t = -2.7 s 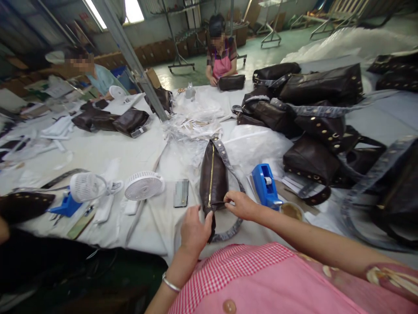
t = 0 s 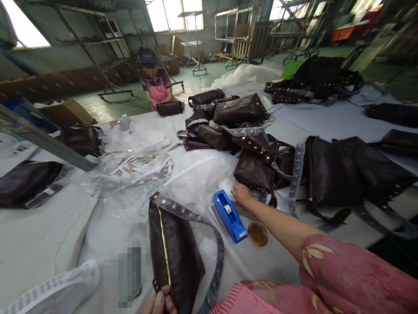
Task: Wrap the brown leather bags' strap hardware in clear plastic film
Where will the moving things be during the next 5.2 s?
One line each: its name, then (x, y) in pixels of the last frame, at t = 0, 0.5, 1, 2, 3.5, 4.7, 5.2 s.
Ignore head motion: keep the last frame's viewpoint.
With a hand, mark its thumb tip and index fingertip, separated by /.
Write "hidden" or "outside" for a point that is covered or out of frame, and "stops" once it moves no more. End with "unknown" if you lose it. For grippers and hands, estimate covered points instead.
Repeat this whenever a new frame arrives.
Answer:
brown leather bag with gold zipper and studded strap: hidden hidden (171, 276) (154, 281) (150, 282) (155, 278) (165, 276)
small piece of clear plastic film: hidden hidden (226, 202) (177, 280) (168, 297) hidden outside
right hand: (231, 191)/(234, 190) (229, 190)/(231, 186) (230, 196)/(227, 199) (178, 308)/(191, 305) outside outside outside

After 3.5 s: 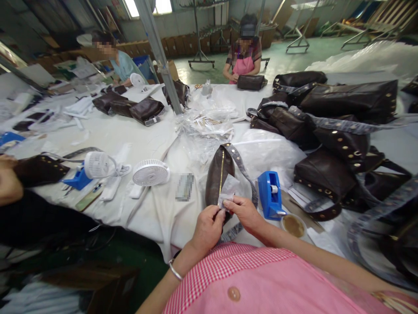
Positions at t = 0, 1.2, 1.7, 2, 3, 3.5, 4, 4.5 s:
small piece of clear plastic film: (227, 192) hidden (218, 217) (217, 215) (214, 215) (216, 216) stops
left hand: (223, 212)/(226, 216) (224, 218)/(233, 204) (218, 218)/(215, 225) (219, 210)/(213, 218) (218, 213)/(212, 219) (218, 210)/(211, 219) (218, 218)/(214, 227) (219, 217)/(215, 223)
right hand: (225, 202)/(226, 209) (218, 218)/(215, 217) (221, 217)/(220, 219) (226, 211)/(222, 209) (220, 216)/(219, 220) (222, 220)/(219, 218) (223, 217)/(219, 214) (221, 218)/(222, 221)

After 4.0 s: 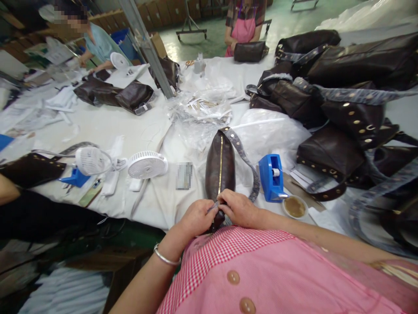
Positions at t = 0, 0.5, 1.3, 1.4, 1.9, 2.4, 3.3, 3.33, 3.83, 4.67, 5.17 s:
right hand: (222, 206)/(219, 203) (221, 208)/(221, 210) (300, 186)/(296, 188) (293, 187)/(290, 191) (290, 200)/(290, 203) unknown

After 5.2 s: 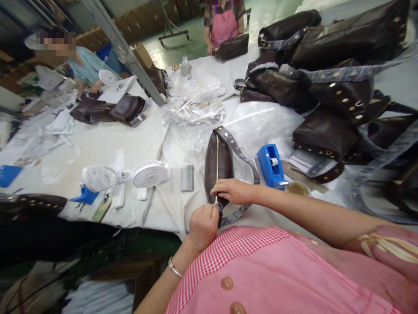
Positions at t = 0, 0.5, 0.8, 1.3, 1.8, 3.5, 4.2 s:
small piece of clear plastic film: hidden (215, 203) (216, 202) (216, 202) (217, 202) (212, 201) (209, 209)
left hand: (216, 210)/(216, 213) (218, 211)/(220, 209) (221, 213)/(221, 209) (221, 212)/(220, 208) (220, 212)/(221, 209) (212, 200)/(213, 206) (211, 205)/(212, 214)
right hand: (219, 195)/(211, 197) (215, 201)/(212, 211) unknown

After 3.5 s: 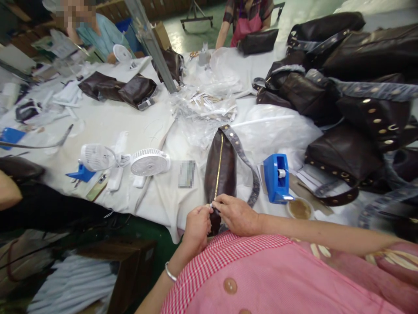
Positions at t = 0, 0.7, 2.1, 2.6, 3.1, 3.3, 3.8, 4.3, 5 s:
brown leather bag with gold zipper and studded strap: (221, 173) (218, 174) (220, 179) (221, 177) (206, 199) (197, 236) (214, 198) (218, 179) (227, 170)
small piece of clear plastic film: (212, 207) (207, 215) (200, 207) (200, 207) (200, 207) (200, 207) hidden hidden hidden
left hand: (210, 205)/(211, 211) (209, 211)/(208, 220) (203, 222)/(205, 216) (210, 240)/(211, 226) (196, 240)/(202, 231) (203, 279)/(231, 256) (200, 226)/(206, 211) (213, 206)/(230, 222) (222, 206)/(228, 207)
right hand: (221, 212)/(214, 210) (211, 210)/(210, 211) (242, 213)/(243, 215) (240, 215)/(238, 214) (235, 242)/(219, 236) (235, 115)/(231, 136) (204, 144)/(207, 147) (217, 206)/(215, 204) (242, 191)/(229, 171)

